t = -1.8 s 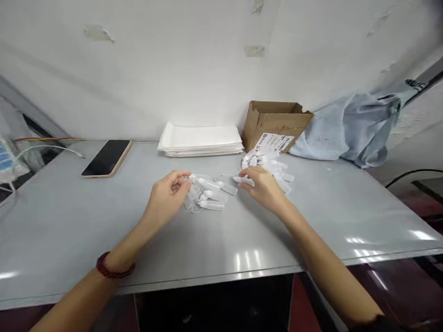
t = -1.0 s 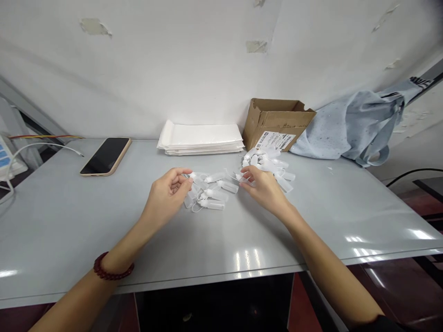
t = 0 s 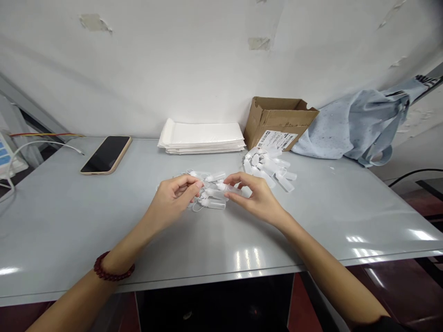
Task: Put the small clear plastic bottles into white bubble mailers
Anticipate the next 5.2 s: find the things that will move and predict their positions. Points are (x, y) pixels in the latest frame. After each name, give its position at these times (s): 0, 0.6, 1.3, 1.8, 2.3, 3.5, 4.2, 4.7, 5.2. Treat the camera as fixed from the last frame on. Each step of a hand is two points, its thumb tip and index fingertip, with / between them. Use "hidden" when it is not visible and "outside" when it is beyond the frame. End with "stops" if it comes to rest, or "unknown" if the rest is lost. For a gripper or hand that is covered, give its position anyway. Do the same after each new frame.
left hand: (203, 183)/(203, 193) (206, 189)/(208, 198) (206, 190)/(209, 198) (207, 191)/(208, 200) (209, 193)/(209, 203) (207, 194)/(208, 202) (204, 187)/(207, 195) (208, 191)/(208, 200) (206, 188)/(206, 197)
right hand: (227, 193)/(225, 186) (225, 196)/(222, 188) (225, 196)/(221, 190) (225, 195)/(220, 190) (225, 196)/(221, 191) (223, 195)/(219, 192) (223, 193)/(222, 188) (222, 196)/(221, 194) (220, 194)/(222, 194)

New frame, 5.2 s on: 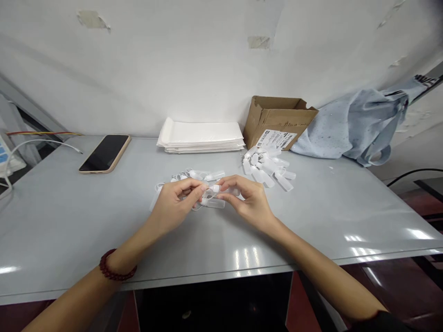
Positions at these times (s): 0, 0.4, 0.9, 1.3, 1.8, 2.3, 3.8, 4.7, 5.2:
small clear bottle with white cap and loop: (226, 190) (225, 189) (239, 185) (273, 165) hidden hidden hidden hidden hidden
small clear bottle with white cap and loop: hidden hidden hidden hidden (284, 179) (301, 153) (236, 183) (237, 186) (238, 190)
left hand: (206, 187)/(206, 196) (206, 186)/(204, 200) (199, 181)/(196, 192) (186, 172)/(184, 181) (187, 174)/(186, 178) (190, 175)/(190, 177) (206, 186)/(207, 193) (208, 188)/(210, 197) (210, 191)/(211, 199)
right hand: (220, 194)/(221, 193) (219, 195)/(220, 187) (225, 185)/(226, 178) (268, 164)/(268, 159) (281, 184)/(283, 178) (293, 158)/(294, 149) (237, 172)/(231, 184) (235, 180)/(240, 189) (237, 184)/(246, 190)

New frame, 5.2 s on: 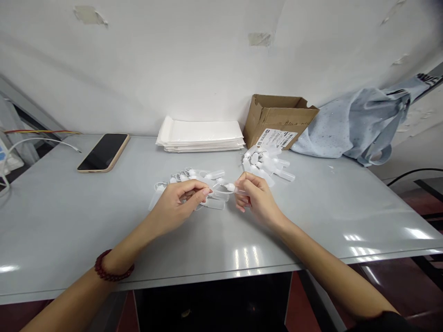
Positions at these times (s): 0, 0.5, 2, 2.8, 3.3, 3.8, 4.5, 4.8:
small clear bottle with white cap and loop: (237, 189) (238, 188) (233, 196) (233, 196) (232, 196) stops
right hand: (236, 183)/(246, 190) (237, 183)/(246, 191) (228, 189)/(238, 196) (229, 191)/(237, 196) (228, 190)/(238, 196) (226, 191)/(234, 196) stops

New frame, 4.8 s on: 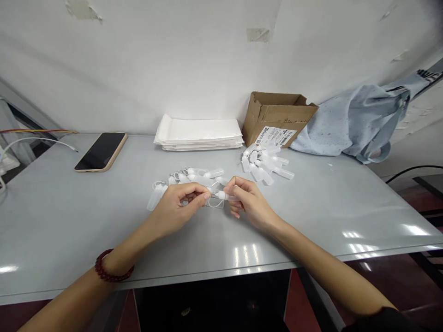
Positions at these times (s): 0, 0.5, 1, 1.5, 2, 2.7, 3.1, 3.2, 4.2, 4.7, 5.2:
small clear bottle with white cap and loop: (228, 196) (227, 197) (227, 198) (227, 198) (228, 196) (224, 201) (224, 200) (224, 201) (225, 202) (247, 175) (254, 168)
left hand: (210, 195)/(211, 202) (209, 195)/(210, 205) (211, 196)/(210, 206) (211, 198)/(211, 207) (204, 187)/(207, 207) (209, 191)/(205, 206) (216, 198)/(213, 206) (216, 199)/(213, 209) (211, 195)/(209, 209) (194, 179)/(194, 192) (196, 184)/(194, 195)
right hand: (225, 189)/(232, 193) (225, 191)/(230, 194) (225, 192)/(228, 194) (224, 192)/(229, 195) (224, 187)/(231, 197) (217, 191)/(221, 198) (216, 186)/(222, 201) (215, 187)/(221, 201) (214, 190)/(226, 203) (241, 163)/(238, 176) (247, 160)/(249, 170)

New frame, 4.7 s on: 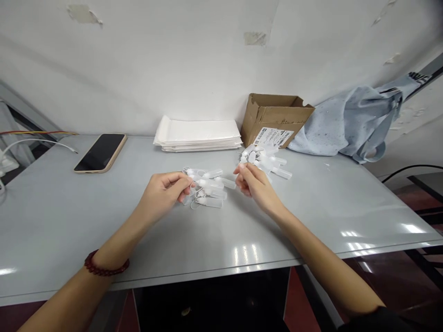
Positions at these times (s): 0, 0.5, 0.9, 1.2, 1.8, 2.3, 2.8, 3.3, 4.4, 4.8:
small clear bottle with white cap and loop: (245, 175) (252, 168) (262, 163) (270, 162) hidden hidden hidden hidden hidden hidden
small clear bottle with white cap and loop: hidden hidden hidden hidden hidden (254, 167) (240, 174) (221, 212) (209, 204) (204, 198)
left hand: (193, 179)/(193, 192) (195, 184)/(193, 195) (191, 179)/(184, 193) (190, 179)/(184, 192) (193, 180)/(186, 195) (194, 180)/(186, 195) (206, 190)/(205, 190) (223, 205)/(221, 206) (221, 202)/(221, 200) (216, 196)/(214, 196)
right hand: (239, 163)/(236, 176) (245, 160)/(247, 170) (256, 154)/(259, 161) (264, 161)/(261, 159) (245, 166)/(240, 164) (255, 153)/(249, 153) (251, 158)/(251, 154) (227, 182)/(227, 179) (227, 183)/(221, 179) (234, 174)/(226, 181)

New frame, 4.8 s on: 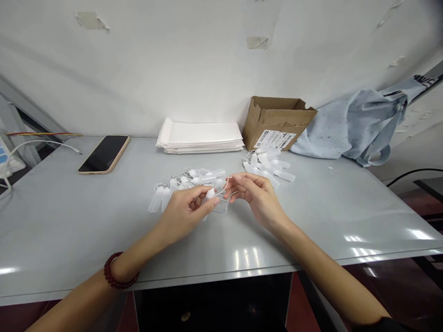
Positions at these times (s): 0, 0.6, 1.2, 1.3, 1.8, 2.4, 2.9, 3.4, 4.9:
right hand: (236, 177)/(228, 184) (225, 187)/(223, 197) (227, 189)/(225, 198) (227, 189)/(225, 198) (228, 191)/(227, 199) (225, 195)/(225, 202) (222, 198)/(222, 204) (225, 189)/(224, 202) (220, 198)/(224, 205)

